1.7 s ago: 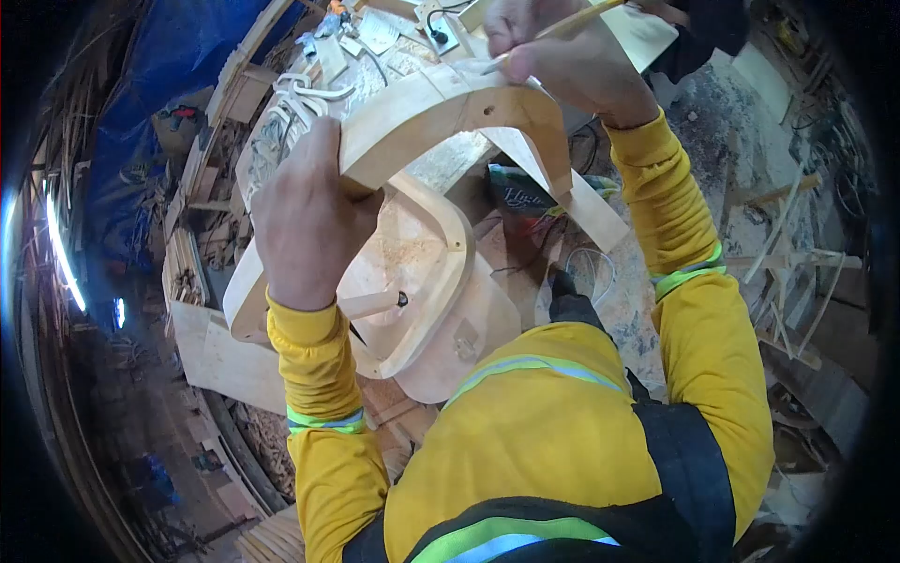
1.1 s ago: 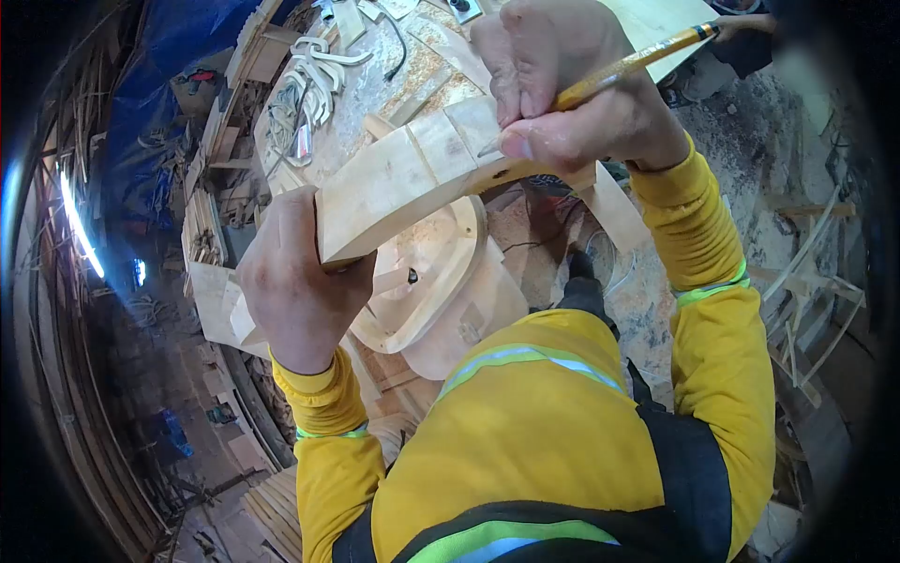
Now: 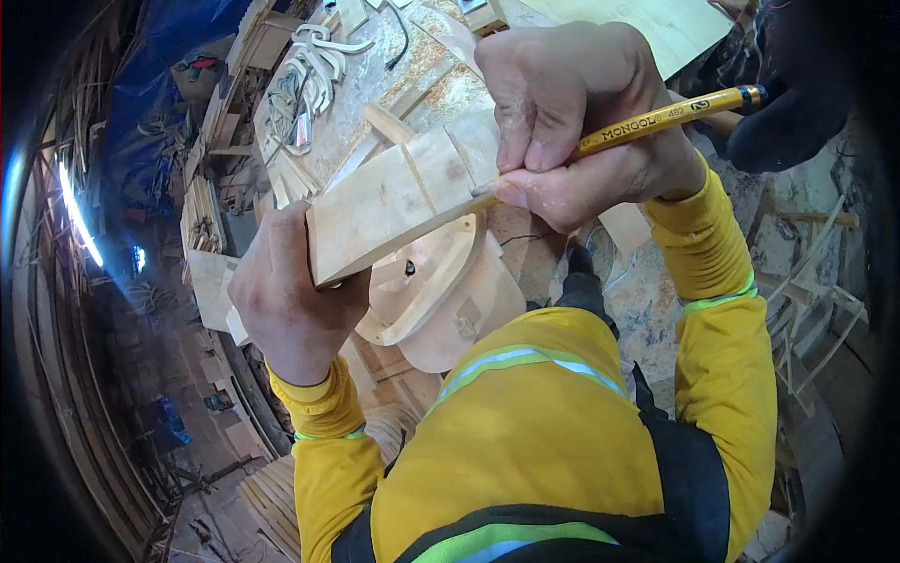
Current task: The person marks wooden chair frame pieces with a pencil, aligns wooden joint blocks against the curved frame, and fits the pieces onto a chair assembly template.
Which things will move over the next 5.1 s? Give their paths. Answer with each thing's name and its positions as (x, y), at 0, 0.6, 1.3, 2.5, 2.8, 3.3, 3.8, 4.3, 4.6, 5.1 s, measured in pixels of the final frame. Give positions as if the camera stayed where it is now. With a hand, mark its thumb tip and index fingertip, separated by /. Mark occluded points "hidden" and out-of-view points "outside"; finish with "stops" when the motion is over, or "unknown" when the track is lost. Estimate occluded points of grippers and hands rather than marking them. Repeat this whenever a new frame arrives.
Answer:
yellow pencil: (626, 132) (636, 88) (663, 130) (678, 101) (346, 222) (257, 183) (178, 377) (199, 340) stops
U-shaped wooden chair frame: (391, 204) (395, 190) (432, 177) (429, 171) (316, 256) (301, 254) (247, 314) stops
left hand: (351, 235)/(322, 208) (351, 228)/(318, 203) (369, 225)/(322, 205) (344, 229)/(309, 214) (346, 258)/(300, 228) (270, 335)/(209, 316) (268, 332)/(247, 312) (263, 324)/(247, 311) stops
right hand: (505, 182)/(565, 162) (560, 167)/(604, 124) (584, 156)/(620, 153) (594, 110)/(631, 89) (241, 223)/(224, 199) (268, 174)/(258, 145) (207, 367)/(194, 364) (229, 340)/(223, 338) stops

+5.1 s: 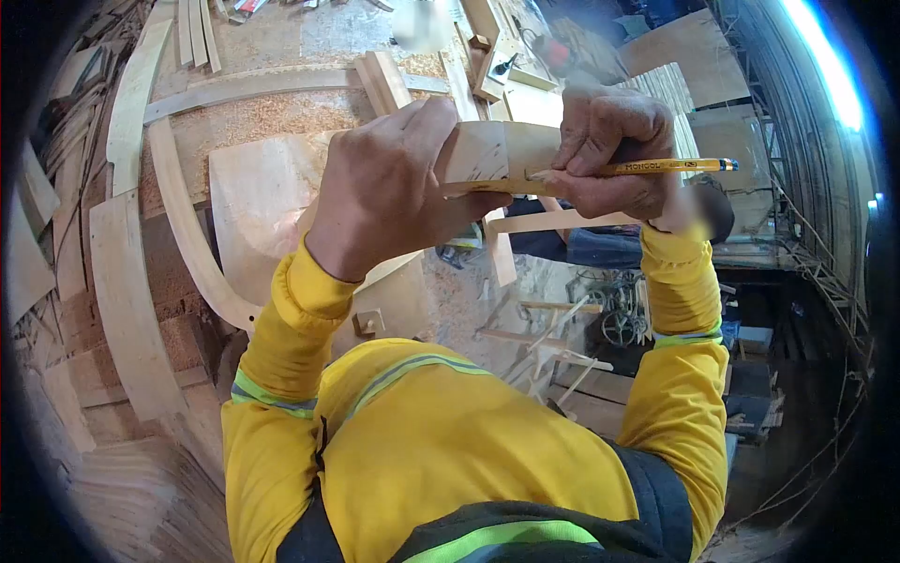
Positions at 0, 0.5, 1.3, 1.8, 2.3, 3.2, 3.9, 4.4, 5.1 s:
yellow pencil: (640, 167) (637, 127) (555, 127) (558, 131) (607, 104) (623, 290) (586, 220) (571, 207) (490, 269)
U-shaped wooden chair frame: (499, 155) (465, 151) (395, 171) (399, 170) (425, 168) (599, 116) (612, 151) (578, 122) (499, 540)
left hand: (501, 197)/(448, 143) (451, 183)/(421, 123) (425, 184)/(398, 148) (429, 185)/(401, 146) (424, 188)/(404, 150) (407, 116)/(391, 86) (549, 55)/(503, 62) (454, 23)/outside unknown
right hand: (549, 186)/(583, 177) (545, 149)/(572, 137) (457, 183)/(485, 164) (461, 181)/(493, 158) (498, 142)/(533, 119) (613, 269)/(614, 258) (584, 206)/(576, 194) (550, 202)/(562, 194) unknown

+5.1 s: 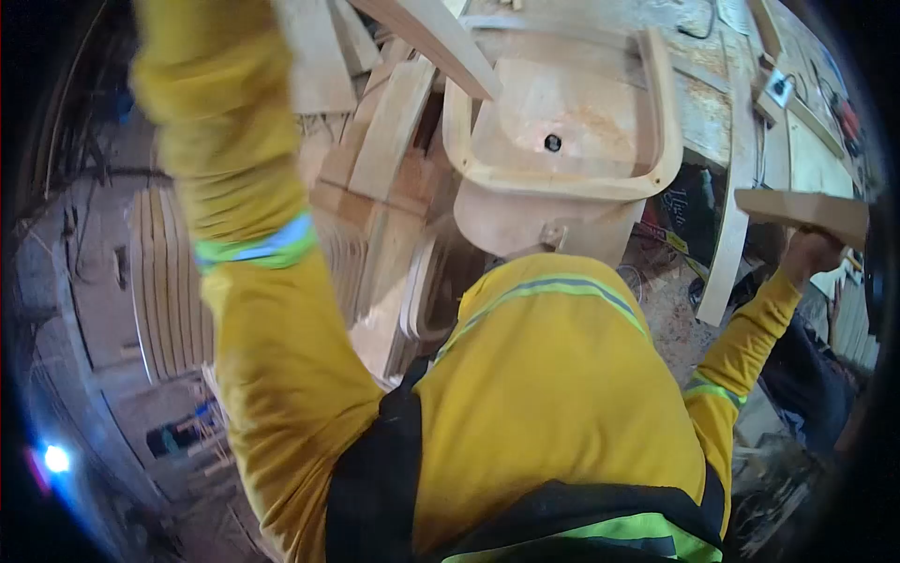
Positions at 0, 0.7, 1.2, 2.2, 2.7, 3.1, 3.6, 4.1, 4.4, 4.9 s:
yellow pencil: (661, 229) (417, 193) (480, 253) (530, 297) (516, 277) (523, 275) (577, 298) (699, 248) (703, 198) (567, 224)
U-shaped wooden chair frame: (344, 129) (180, 320) (382, 316) (460, 259) (464, 252) (446, 254) (437, 282) stops

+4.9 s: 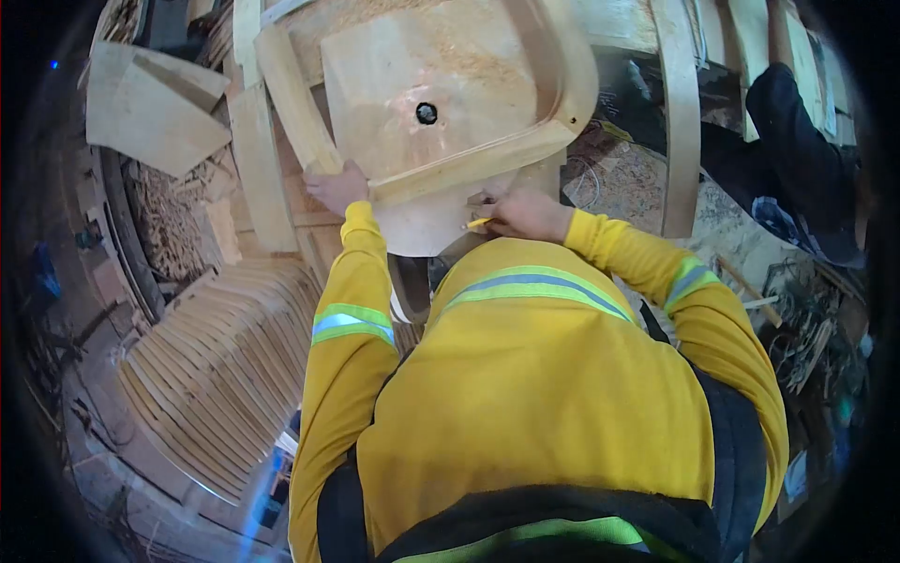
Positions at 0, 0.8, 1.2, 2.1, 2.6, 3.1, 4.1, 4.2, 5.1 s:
yellow pencil: (480, 222) (536, 196) (589, 163) (661, 111) (667, 121) (666, 126) (637, 90) (627, 87) (590, 104)
small wooden block with dowel: (481, 208) (534, 214) (550, 170) (589, 150) (613, 157) (602, 165) (561, 133) stops
left hand: (347, 165)/(304, 175) (464, 232)/(446, 178) (540, 195)/(539, 179) (616, 161)/(602, 136) (651, 190)/(637, 158) (642, 201)/(615, 157) (580, 148)/(545, 112) (581, 144)/(549, 108) (586, 148)/(541, 109)
right hand: (498, 226)/(480, 210) (532, 241)/(507, 199) (585, 170)/(568, 200) (652, 127)/(629, 135) (660, 126)/(644, 158) (656, 141)/(629, 143) (623, 95)/(612, 101) (615, 94)/(606, 96) (590, 115)/(592, 111)

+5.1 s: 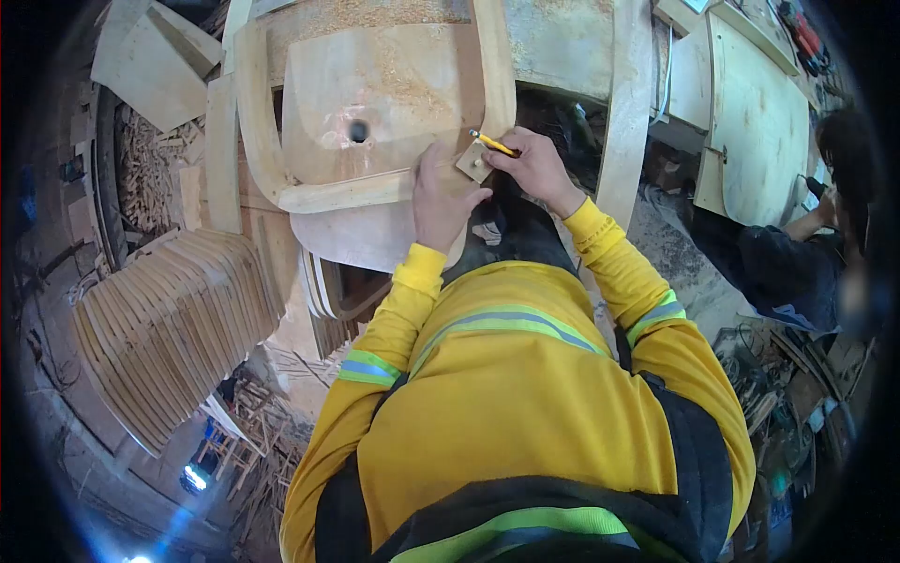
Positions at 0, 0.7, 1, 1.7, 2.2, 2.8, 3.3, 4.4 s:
left hand: (483, 188)/(438, 146) (484, 178)/(446, 147) (485, 179)/(448, 150) (483, 179)/(446, 149) (485, 175)/(457, 146) (486, 176)/(468, 148) (487, 175)/(470, 148) (492, 179)/(462, 141)

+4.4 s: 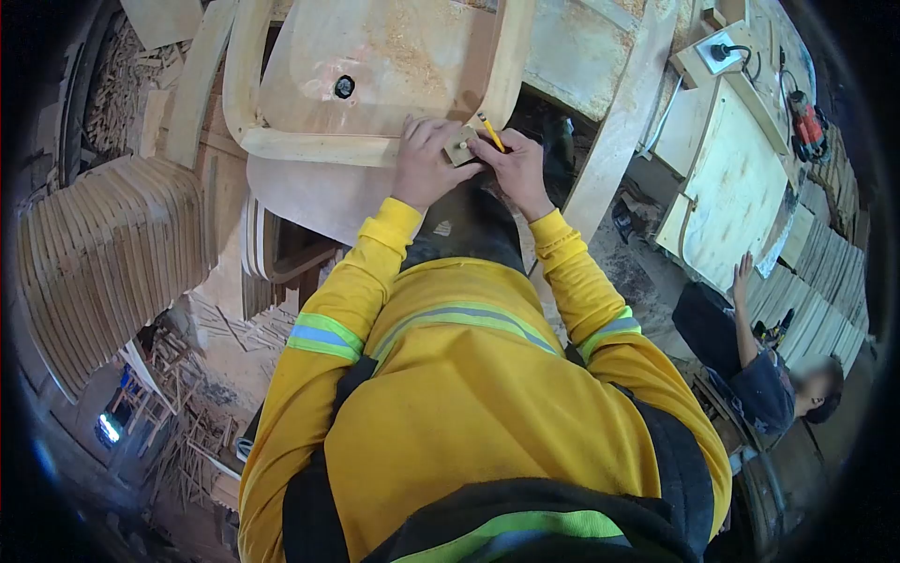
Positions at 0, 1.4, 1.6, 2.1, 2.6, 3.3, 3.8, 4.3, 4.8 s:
yellow pencil: (492, 134) (521, 169) (518, 167) (514, 158) (505, 150) (514, 158) (507, 161) (502, 165) (507, 191)
left hand: (474, 166)/(455, 120) (471, 161)/(461, 129) (471, 160)/(462, 130) (471, 162)/(461, 131) (471, 161)/(463, 130) (473, 160)/(462, 128) (473, 158)/(462, 128) (472, 167)/(477, 125) (457, 154)/(485, 139)
right hand: (474, 144)/(481, 133) (500, 159)/(501, 152) (497, 154)/(498, 147) (493, 148)/(495, 142) (487, 139)/(488, 132) (495, 146)/(495, 140) (480, 146)/(489, 154) (480, 147)/(488, 156) (481, 146)/(483, 150)

